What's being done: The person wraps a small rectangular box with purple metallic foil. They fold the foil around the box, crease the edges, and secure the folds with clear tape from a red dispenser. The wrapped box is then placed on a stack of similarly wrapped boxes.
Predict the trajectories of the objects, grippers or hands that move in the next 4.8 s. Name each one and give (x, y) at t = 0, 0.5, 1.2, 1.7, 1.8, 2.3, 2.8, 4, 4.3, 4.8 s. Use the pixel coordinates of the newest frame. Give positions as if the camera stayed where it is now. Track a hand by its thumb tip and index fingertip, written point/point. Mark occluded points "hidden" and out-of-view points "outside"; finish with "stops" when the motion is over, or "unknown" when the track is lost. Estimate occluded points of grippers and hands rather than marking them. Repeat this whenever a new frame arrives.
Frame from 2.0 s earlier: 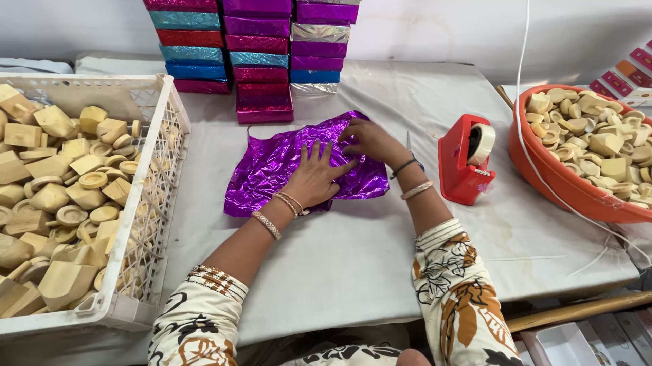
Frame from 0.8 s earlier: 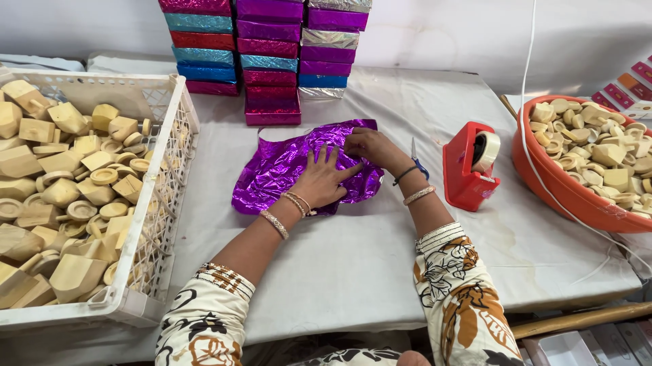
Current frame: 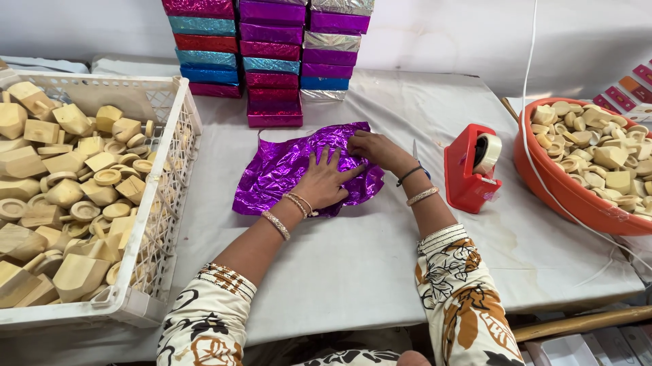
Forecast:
purple and silver foil sheet: (304, 169) (303, 169) (305, 164) (311, 166) (310, 165) (307, 163) (295, 170) (324, 128) (312, 148) (315, 148)
small white and pink box: hidden hidden hidden hidden hidden hidden hidden (337, 182) (341, 177) (347, 170)
left hand: (347, 192)/(364, 167) (347, 192)/(365, 166) (348, 191)/(359, 164) (345, 189)/(362, 163) (344, 189)/(362, 162) (346, 191)/(364, 164) (339, 176)/(344, 142) (256, 116)/(257, 107) (228, 96)/(214, 79) (344, 170)/(336, 141)
right hand: (352, 152)/(352, 149) (356, 149)/(353, 144) (413, 131)/(415, 130) (471, 194)/(475, 189) (471, 194)/(475, 190) (464, 180)/(468, 168) (356, 174)/(355, 160) (392, 121)/(386, 112) (371, 142)/(369, 136) (377, 146)/(369, 144)

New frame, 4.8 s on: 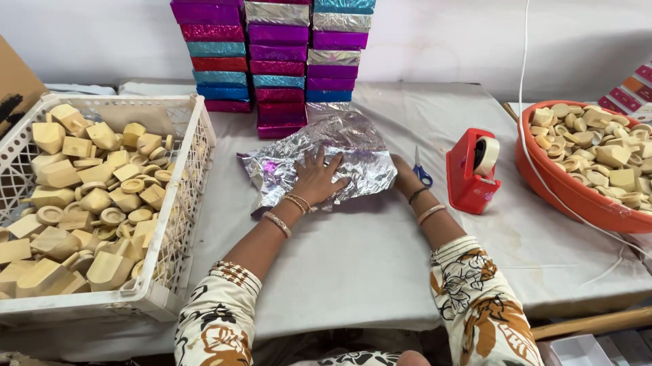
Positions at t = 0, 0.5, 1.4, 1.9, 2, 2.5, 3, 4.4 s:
purple and silver foil sheet: (321, 161) (311, 161) (308, 179) (313, 186) (314, 188) (322, 180) (326, 180) (311, 175)
small white and pink box: (352, 180) (358, 174) (328, 130) (332, 166) (331, 170) (332, 172) (330, 173) (320, 176)
left hand: (348, 181)/(340, 153) (348, 194)/(345, 159) (358, 202)/(364, 189) (372, 222)/(385, 204) (380, 238)/(399, 224) (321, 200)/(329, 159) (315, 198)/(334, 167) (330, 180)/(326, 164)
right hand: (382, 156)/(374, 155) (362, 159)/(361, 151) (344, 139)/(350, 115) (341, 173)/(344, 157) (343, 175)/(345, 159) (370, 167)/(374, 142) (373, 150)/(376, 138) (326, 147)/(324, 138)

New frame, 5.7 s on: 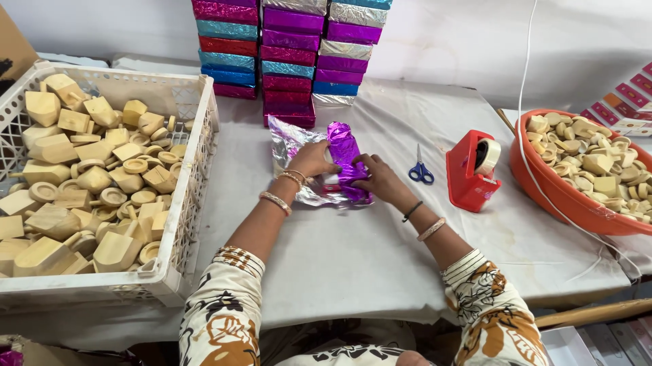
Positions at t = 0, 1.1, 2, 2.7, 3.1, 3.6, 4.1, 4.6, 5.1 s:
small white and pink box: (332, 171) (343, 165) (350, 169) stops
left hand: (339, 172)/(329, 143) (336, 156)/(341, 141) (347, 157)/(359, 155) (348, 161)/(341, 157) (356, 184)/(348, 147) stops
right hand: (353, 184)/(354, 161) (358, 184)/(354, 170) (362, 184)/(357, 172) (360, 186)/(358, 172) (357, 188)/(367, 175) (458, 171)/(465, 172) (494, 162)/(492, 172) (494, 162)/(493, 163) (495, 180)/(505, 180)

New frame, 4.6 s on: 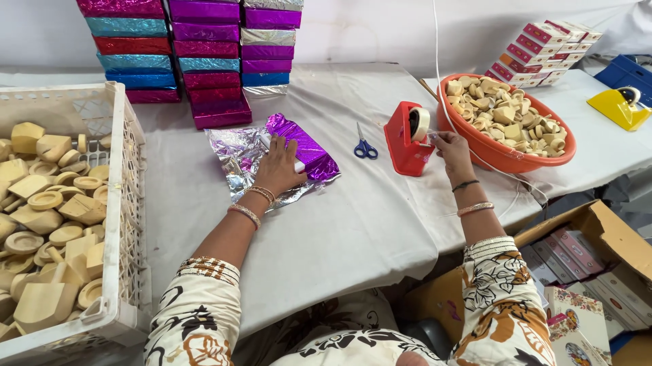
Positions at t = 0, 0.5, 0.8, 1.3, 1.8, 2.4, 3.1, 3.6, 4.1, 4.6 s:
strip of clear tape: (431, 134) (428, 148) (429, 153) (431, 158) (428, 156) (408, 172) (295, 149) hidden hidden hidden
right hand: (432, 135)/(430, 136) (434, 151)/(442, 150) (431, 153)/(430, 156) (439, 157)/(435, 158) (428, 153)/(426, 158) (415, 167)/(413, 170) (294, 155)/(295, 151) (293, 158)/(299, 134) (294, 149)/(302, 138) (290, 145)/(276, 132)

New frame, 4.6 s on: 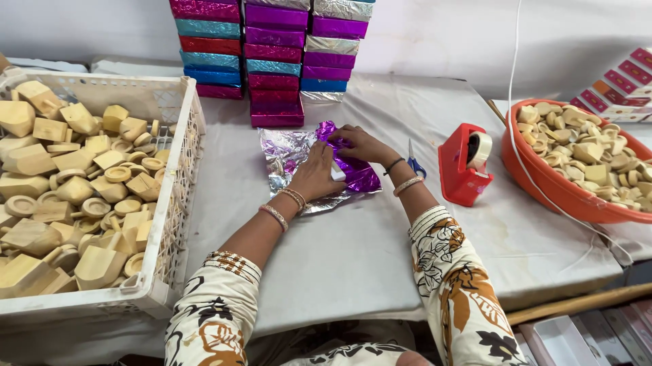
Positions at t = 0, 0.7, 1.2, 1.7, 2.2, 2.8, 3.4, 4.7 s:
purple and silver foil sheet: (318, 166) (313, 166) (313, 163) (314, 168) (320, 168) (331, 160) stops
left hand: (344, 186)/(329, 148) (342, 186)/(330, 152) (339, 183)/(328, 143) (274, 141)/(241, 123) (288, 136)/(288, 142) (334, 131)/(333, 133) (338, 133)/(341, 143) (346, 150)/(343, 139)
right hand: (337, 153)/(326, 138) (326, 125)/(327, 118) (336, 151)/(333, 144) (336, 165)/(328, 151) (333, 171)/(326, 155) (341, 163)/(340, 136) (352, 145)/(342, 133) (350, 151)/(348, 146)

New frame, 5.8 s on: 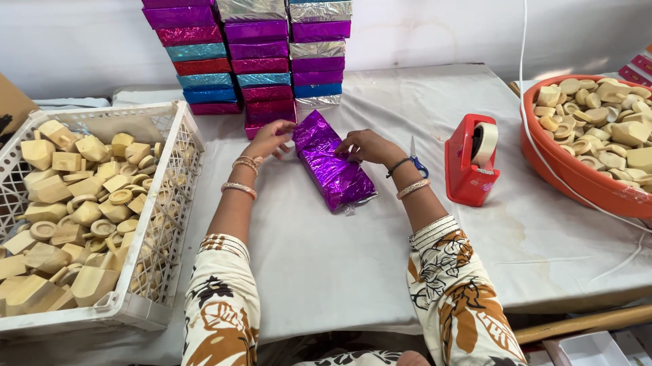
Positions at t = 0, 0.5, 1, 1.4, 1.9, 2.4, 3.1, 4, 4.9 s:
left hand: (291, 133)/(294, 125) (294, 130)/(297, 132) (348, 166)/(335, 141) (351, 169)/(335, 140) (347, 173)/(334, 140) (348, 172)/(338, 142) (347, 173)/(336, 140) (346, 171)/(335, 144) (349, 170)/(335, 138)
right hand: (351, 160)/(335, 152) (351, 162)/(335, 152) (352, 157)/(339, 149) (351, 149)/(352, 144) (342, 152)/(346, 144) (352, 151)/(350, 150) (344, 151)/(345, 150) (367, 119)/(367, 123) (491, 145)/(498, 151)

